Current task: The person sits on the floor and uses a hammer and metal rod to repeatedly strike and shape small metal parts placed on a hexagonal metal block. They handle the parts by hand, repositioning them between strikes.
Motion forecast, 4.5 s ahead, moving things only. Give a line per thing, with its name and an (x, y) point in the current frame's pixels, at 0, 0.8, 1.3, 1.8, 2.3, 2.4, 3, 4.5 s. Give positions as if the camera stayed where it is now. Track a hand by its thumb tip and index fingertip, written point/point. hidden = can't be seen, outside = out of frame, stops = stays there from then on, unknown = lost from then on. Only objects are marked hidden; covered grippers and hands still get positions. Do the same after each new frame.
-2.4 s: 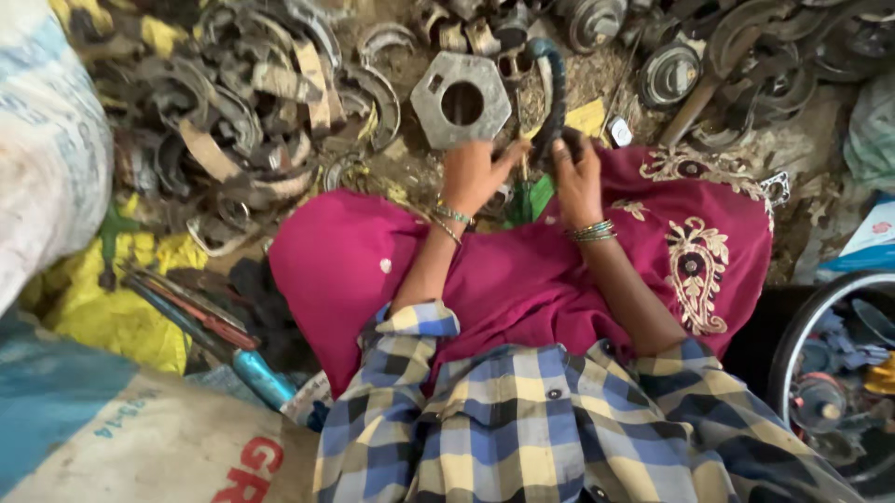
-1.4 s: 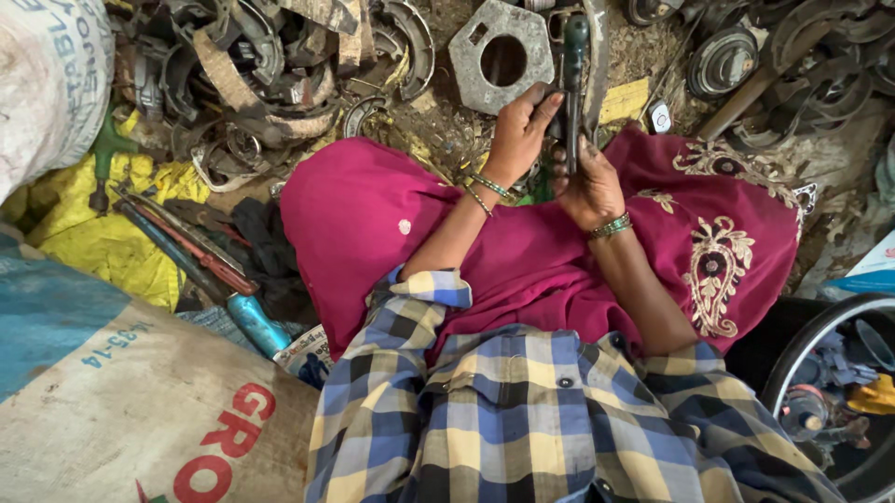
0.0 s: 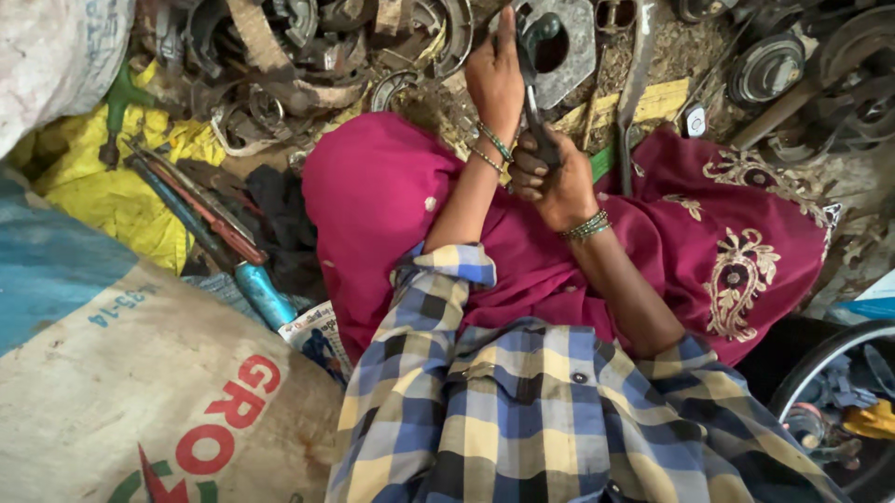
dark metal lever part with blue-green knob: (530, 39) (537, 78) (586, 68) (590, 89) (594, 107) (585, 95) (595, 83) (549, 72)
dark metal pliers: (537, 123) (543, 166) (605, 129) (543, 149) (561, 134) (550, 131) (559, 129) (522, 119)
left hand: (508, 12)/(511, 62) (529, 24)/(519, 77) (585, 71)/(591, 55) (573, 98)/(586, 78) (580, 94)/(591, 86) (570, 83)/(578, 74) (589, 88)/(592, 62) (540, 62)/(540, 50)
right hand: (551, 126)/(535, 148) (556, 178)/(546, 199) (615, 162)/(600, 181) (555, 156)/(539, 154) (550, 152)/(563, 144) (539, 151)/(552, 146) (547, 145)/(556, 138) (510, 142)/(527, 140)

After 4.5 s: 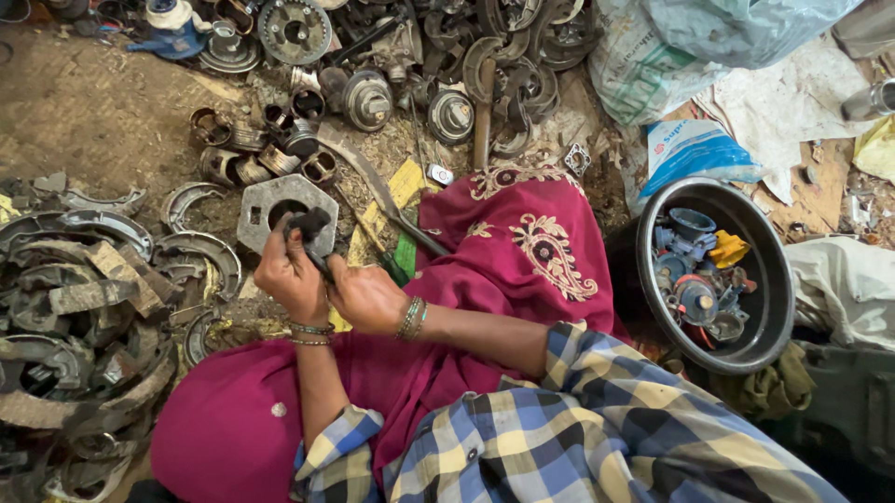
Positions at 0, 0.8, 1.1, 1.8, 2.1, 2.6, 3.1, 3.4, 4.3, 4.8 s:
dark metal lever part with blue-green knob: (308, 224) (338, 225) (352, 227) (342, 223) (323, 227) (323, 222) (328, 226) (314, 221) (321, 218) (340, 226)
dark metal pliers: (322, 264) (365, 252) (364, 245) (348, 254) (350, 249) (354, 252) (352, 257) (338, 265) (345, 265) (376, 256)
left hand: (294, 225)/(289, 216) (355, 241)/(341, 217) (348, 236)/(349, 224) (336, 236)/(334, 225) (325, 231)/(322, 219) (320, 227)/(315, 224) (318, 230)/(319, 221) (300, 238)/(299, 226) (317, 225)/(307, 223) (360, 250)/(336, 224)
right hand: (328, 285)/(340, 273) (373, 266)/(375, 249) (378, 255)/(379, 250) (366, 280)/(361, 262) (357, 259)/(367, 238) (372, 235)/(359, 235) (360, 275)/(344, 249) (371, 278)/(332, 255) (346, 286)/(353, 261) (377, 275)/(361, 260)

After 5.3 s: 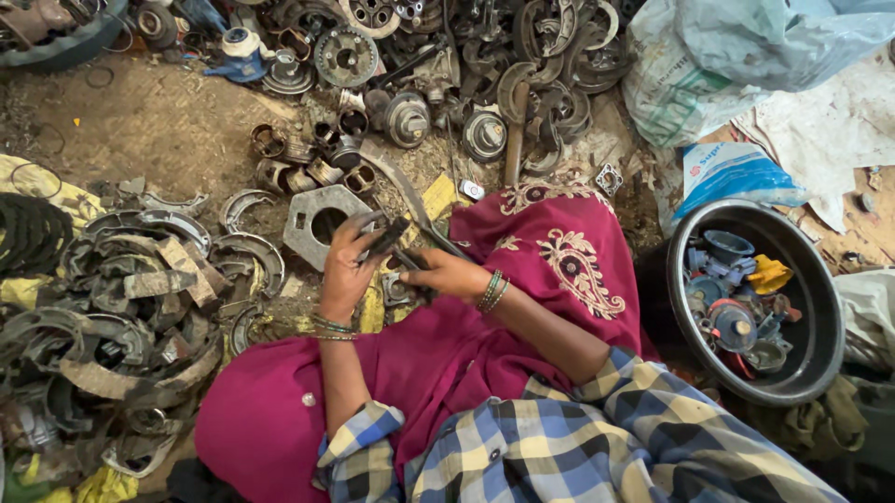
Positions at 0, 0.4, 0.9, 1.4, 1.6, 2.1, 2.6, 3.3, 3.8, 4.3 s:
dark metal lever part with blue-green knob: (386, 236) (362, 221) (350, 221) (354, 224) (352, 220) (333, 230) (298, 258) (309, 240) (290, 262) (298, 242)
dark metal pliers: (407, 260) (385, 257) (371, 263) (371, 265) (372, 261) (377, 252) (348, 266) (367, 256) (349, 264) (356, 266)
left hand: (389, 251)/(385, 229) (359, 234)/(353, 216) (349, 236)/(341, 230) (351, 241)/(346, 231) (357, 228)/(349, 225) (360, 230)/(359, 216) (317, 236)/(333, 234) (340, 229)/(349, 229) (317, 236)/(329, 233) (327, 229)/(343, 240)
right hand: (399, 278)/(394, 274) (382, 268)/(380, 270) (376, 281)/(385, 271) (396, 289)/(395, 282) (386, 281)/(395, 272) (373, 267)/(384, 278) (357, 287)/(374, 288) (381, 275)/(393, 275) (358, 286)/(376, 282) (364, 286)/(376, 287)

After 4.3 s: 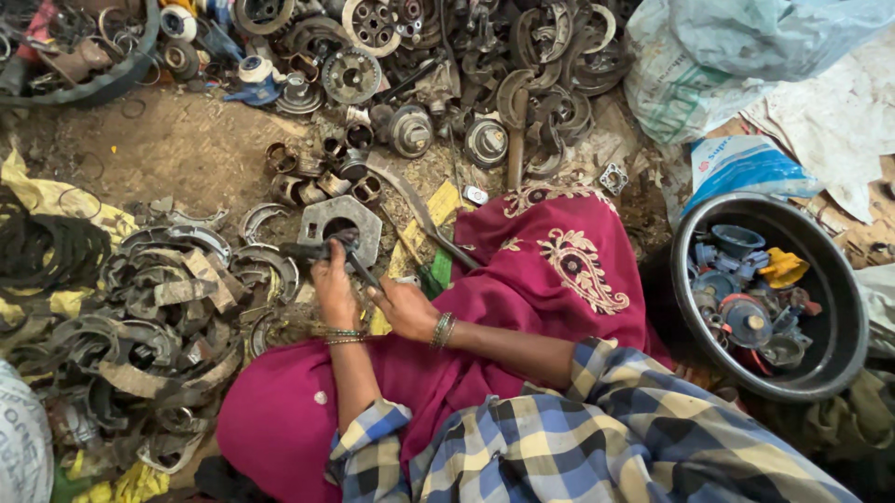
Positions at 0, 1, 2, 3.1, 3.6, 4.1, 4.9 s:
dark metal lever part with blue-green knob: (308, 250) (330, 256) (368, 227) (357, 226) (369, 239) (366, 235) (366, 232)
dark metal pliers: (362, 271) (375, 293) hidden hidden hidden hidden hidden
long curved flat metal bar: (418, 208) (418, 208) (424, 196) (459, 169) (412, 200) (412, 196) (388, 215)
left hand: (334, 237)/(351, 247) (334, 244)/(348, 245) (374, 247)/(360, 234) (368, 248)/(354, 240) (372, 250)/(358, 240) (373, 242)/(368, 243) (384, 250)/(377, 246)
right hand: (371, 290)/(383, 291) (374, 300)/(364, 305) (467, 246)/(470, 229) (471, 233)/(473, 221) (441, 263)/(446, 239) (444, 262)/(447, 242) (438, 261)/(442, 247)

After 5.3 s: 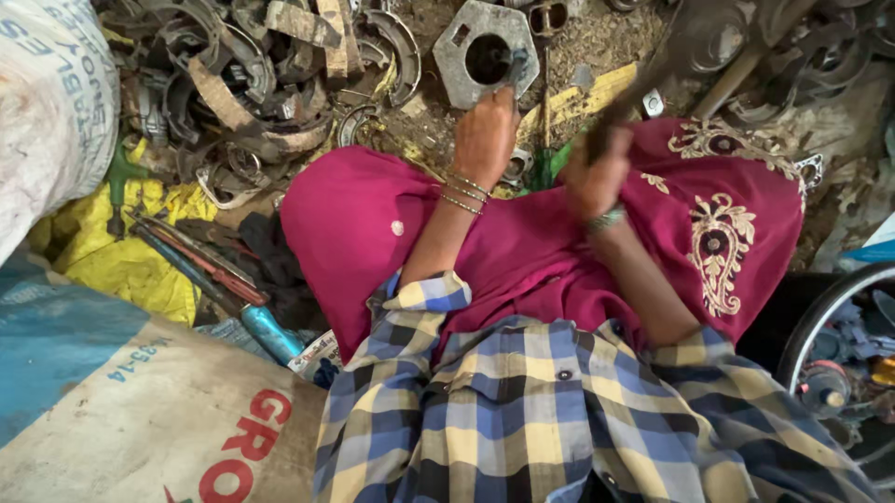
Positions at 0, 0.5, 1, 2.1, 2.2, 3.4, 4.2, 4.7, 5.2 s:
long curved flat metal bar: (657, 73) (671, 78) (697, 90) (547, 61) (525, 65) (591, 65) (535, 57) stops
left hand: (512, 107)/(506, 93) (511, 108)/(506, 91) (508, 106)/(502, 96) (487, 128)/(481, 134) (491, 129)/(483, 134) (500, 131)/(488, 132) (506, 127)/(491, 130) stops
right hand: (573, 137)/(594, 122) (578, 135)/(604, 116) (594, 132)/(617, 109) (550, 151)/(569, 139) (540, 154)/(559, 143) (565, 143)/(584, 141) (550, 153)/(569, 132) (556, 148)/(577, 135) (556, 149)/(570, 140)

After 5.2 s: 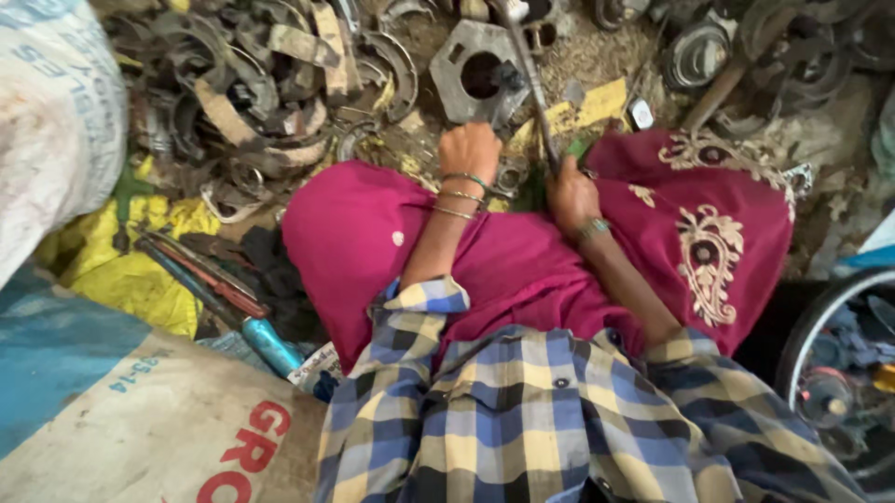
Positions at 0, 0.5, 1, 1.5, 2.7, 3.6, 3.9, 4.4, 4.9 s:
dark metal lever part with blue-green knob: (503, 92) (504, 92) (507, 93) (506, 93) (504, 96) (498, 94) (496, 93) (497, 95) (541, 78)
long curved flat metal bar: (530, 75) (535, 75) (533, 79) (536, 75) (685, 92) (615, 68) (543, 71) (565, 72) (575, 79)
left hand: (497, 139)/(486, 144) (497, 137)/(488, 142) (496, 138)/(489, 143) (495, 138)/(488, 144) (486, 138)/(483, 146) (494, 138)/(477, 141) (493, 137)/(475, 140) (495, 134)/(477, 138) (536, 127)/(516, 124)
right hand: (548, 162)/(562, 153) (549, 163)/(573, 137) (555, 167)/(576, 141) (546, 163)/(562, 154) (583, 145)/(604, 131) (572, 150)/(587, 145) (554, 155)/(569, 148) (558, 152)/(574, 152) (571, 150)/(583, 148)

